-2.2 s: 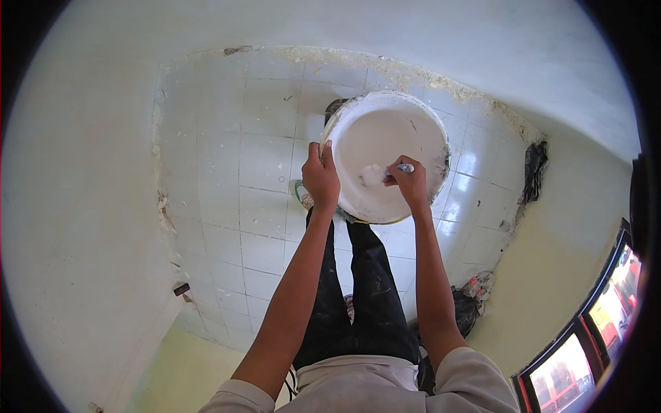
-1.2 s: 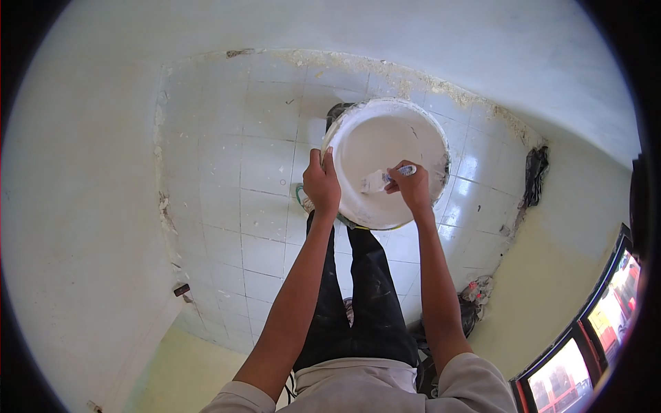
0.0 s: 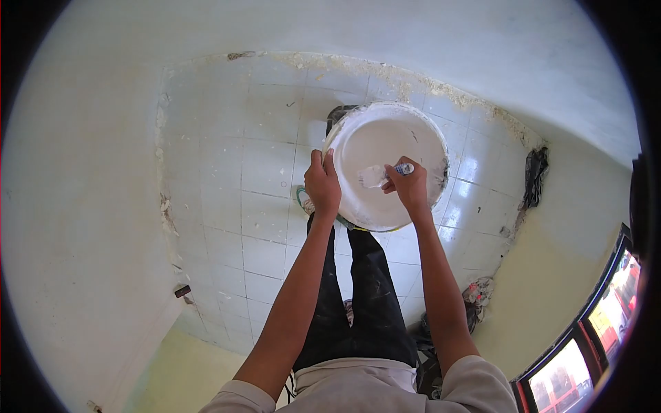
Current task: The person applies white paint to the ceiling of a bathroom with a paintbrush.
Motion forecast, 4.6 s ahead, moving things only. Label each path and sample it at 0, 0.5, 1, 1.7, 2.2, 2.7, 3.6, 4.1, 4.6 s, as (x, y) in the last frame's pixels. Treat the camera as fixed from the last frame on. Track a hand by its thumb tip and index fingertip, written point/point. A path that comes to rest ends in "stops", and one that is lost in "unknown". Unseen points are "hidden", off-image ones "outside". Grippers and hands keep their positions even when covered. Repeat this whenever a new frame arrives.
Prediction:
paintbrush with blue handle: (386, 173) (378, 183) (416, 201) (430, 224) (124, 120) (114, 28) hidden outside hidden
left hand: (329, 153)/(326, 161) (329, 153)/(327, 160) (331, 158)/(327, 168) (280, 206)/(286, 203) (124, 151)/(134, 153) (88, 86)/(95, 85) outside outside outside
right hand: (386, 172)/(392, 176) (381, 177)/(385, 176) (428, 202)/(429, 202) (468, 249)/(454, 234) (133, 176)/(139, 137) (108, 44)/(114, 49) unknown

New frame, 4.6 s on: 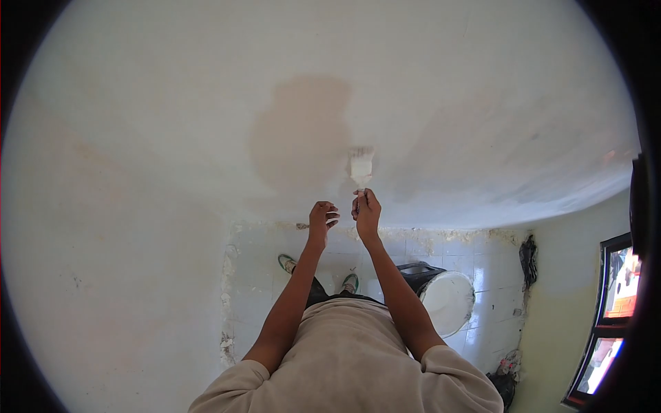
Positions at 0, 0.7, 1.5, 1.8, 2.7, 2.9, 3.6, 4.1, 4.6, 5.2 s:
paintbrush with blue handle: (362, 183) (384, 172) (385, 175) (407, 135) (406, 168) (447, 124) (392, 195) (375, 189) (365, 173) (352, 209)
left hand: (328, 204)/(330, 206) (339, 195)/(342, 197) (346, 199)/(349, 202) (352, 194)/(355, 197) (350, 206)/(353, 208) (355, 207)/(355, 209) (341, 215)/(343, 218) (342, 214)/(345, 217) (336, 211)/(340, 213) unknown
right hand: (362, 193)/(355, 196) (386, 181)/(376, 187) (386, 182)/(377, 190) (408, 147)/(393, 154) (407, 174)/(397, 184) (451, 137)/(432, 147) (393, 199)/(384, 209) (377, 197)/(368, 206) (368, 182)/(360, 197) (352, 211)/(348, 222)

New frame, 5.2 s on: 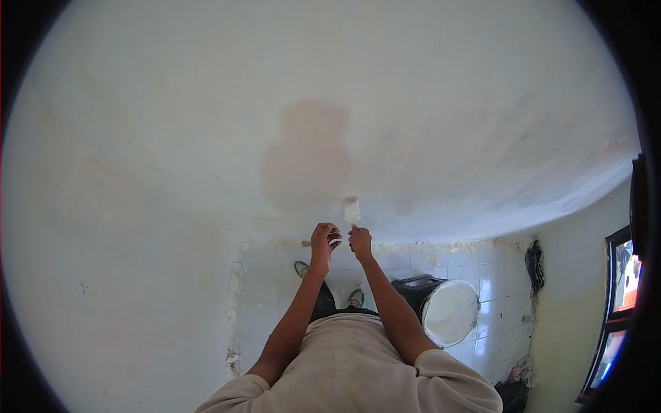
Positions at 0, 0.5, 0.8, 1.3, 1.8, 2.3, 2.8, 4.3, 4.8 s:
paintbrush with blue handle: (353, 221) (371, 172) (365, 204) (369, 195) (367, 211) (381, 197) (361, 224) (447, 105) (386, 225)
right hand: (353, 223)/(350, 233) (371, 185)/(359, 199) (366, 210)/(360, 220) (369, 204)/(362, 215) (365, 222)/(370, 223) (380, 207)/(382, 212) (359, 230)/(363, 232) (448, 128)/(427, 132) (387, 219)/(381, 228)

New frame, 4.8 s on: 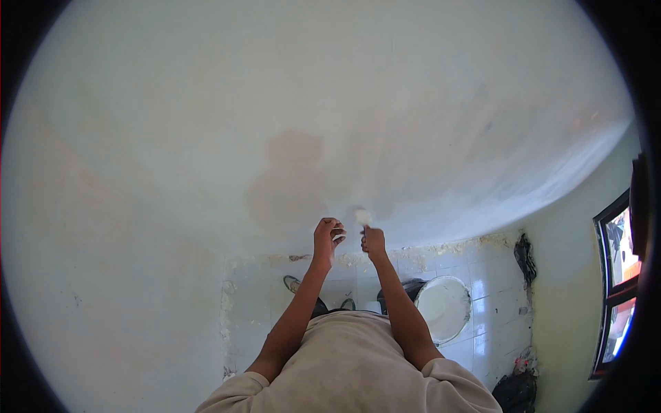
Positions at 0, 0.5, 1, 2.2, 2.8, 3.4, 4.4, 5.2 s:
paintbrush with blue handle: (366, 225) (404, 128) (371, 214) (408, 130) (437, 123) (373, 207) (368, 221) (368, 231)
left hand: (333, 221)/(336, 223) (343, 223)/(344, 225) (346, 226)/(348, 229) (349, 219)/(350, 222) (350, 215)/(351, 217) (347, 223)/(349, 225) unknown
right hand: (367, 219)/(362, 228) (406, 146)/(395, 159) (370, 216)/(368, 226) (409, 145)/(413, 157) (432, 141)/(431, 153) (375, 215)/(378, 219) (368, 225)/(372, 230) (367, 235)/(370, 238)

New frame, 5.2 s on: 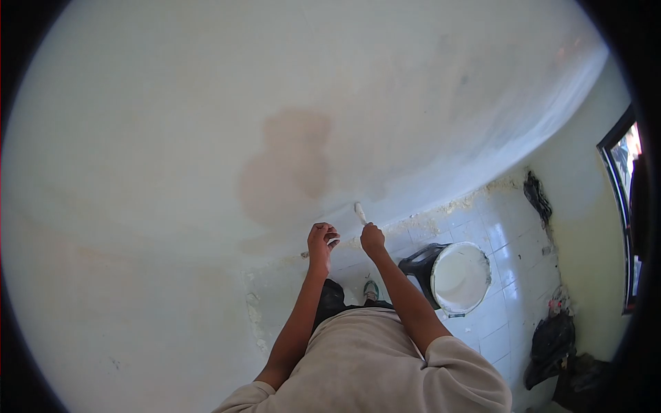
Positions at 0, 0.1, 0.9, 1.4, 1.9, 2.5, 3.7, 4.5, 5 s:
paintbrush with blue handle: (364, 220) (363, 212) (323, 220) (343, 208) (323, 233) (347, 251) (468, 357) (508, 285) (465, 279)
left hand: (326, 225)/(328, 228) (326, 226)/(328, 228) (312, 232)/(314, 233) (305, 235)/(307, 236) (290, 249)/(293, 249) (315, 274)/(313, 270) (402, 379)/(400, 379) (468, 310)/(466, 310) (436, 292)/(431, 290)
right hand: (363, 225)/(368, 227) (365, 220)/(370, 223) (328, 227)/(331, 228) (336, 220)/(335, 226) (327, 242)/(329, 247) (355, 272)/(349, 261) (486, 361)/(483, 354) (514, 283)/(514, 280) (467, 278)/(467, 276)

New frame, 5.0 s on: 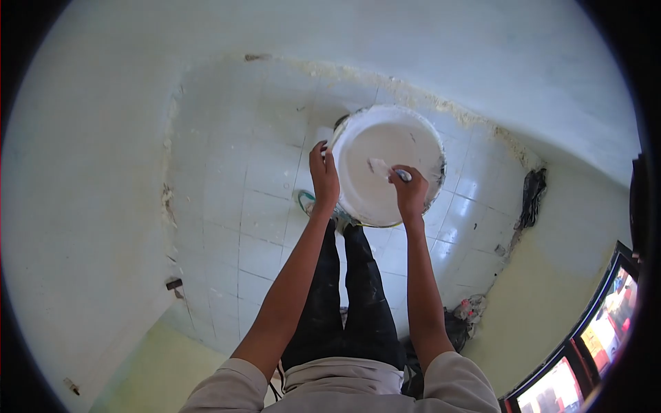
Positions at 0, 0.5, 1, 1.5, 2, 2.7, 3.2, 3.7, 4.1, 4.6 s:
paintbrush with blue handle: (389, 171) (371, 165) (370, 161) (386, 166) (377, 178) (378, 170) (384, 182) (374, 179) (386, 171) (383, 180)
left hand: (330, 151)/(326, 145) (330, 150)/(328, 150) (329, 150)/(328, 151) (333, 151)/(328, 154) stops
right hand: (394, 173)/(396, 171) (374, 166)/(376, 161) (365, 166)/(371, 161) (389, 156)/(389, 162) (380, 162)/(382, 170) (380, 174)/(383, 165) (389, 172)/(389, 179) (374, 175)/(377, 176) (386, 175)/(390, 173) (388, 168)/(390, 173)

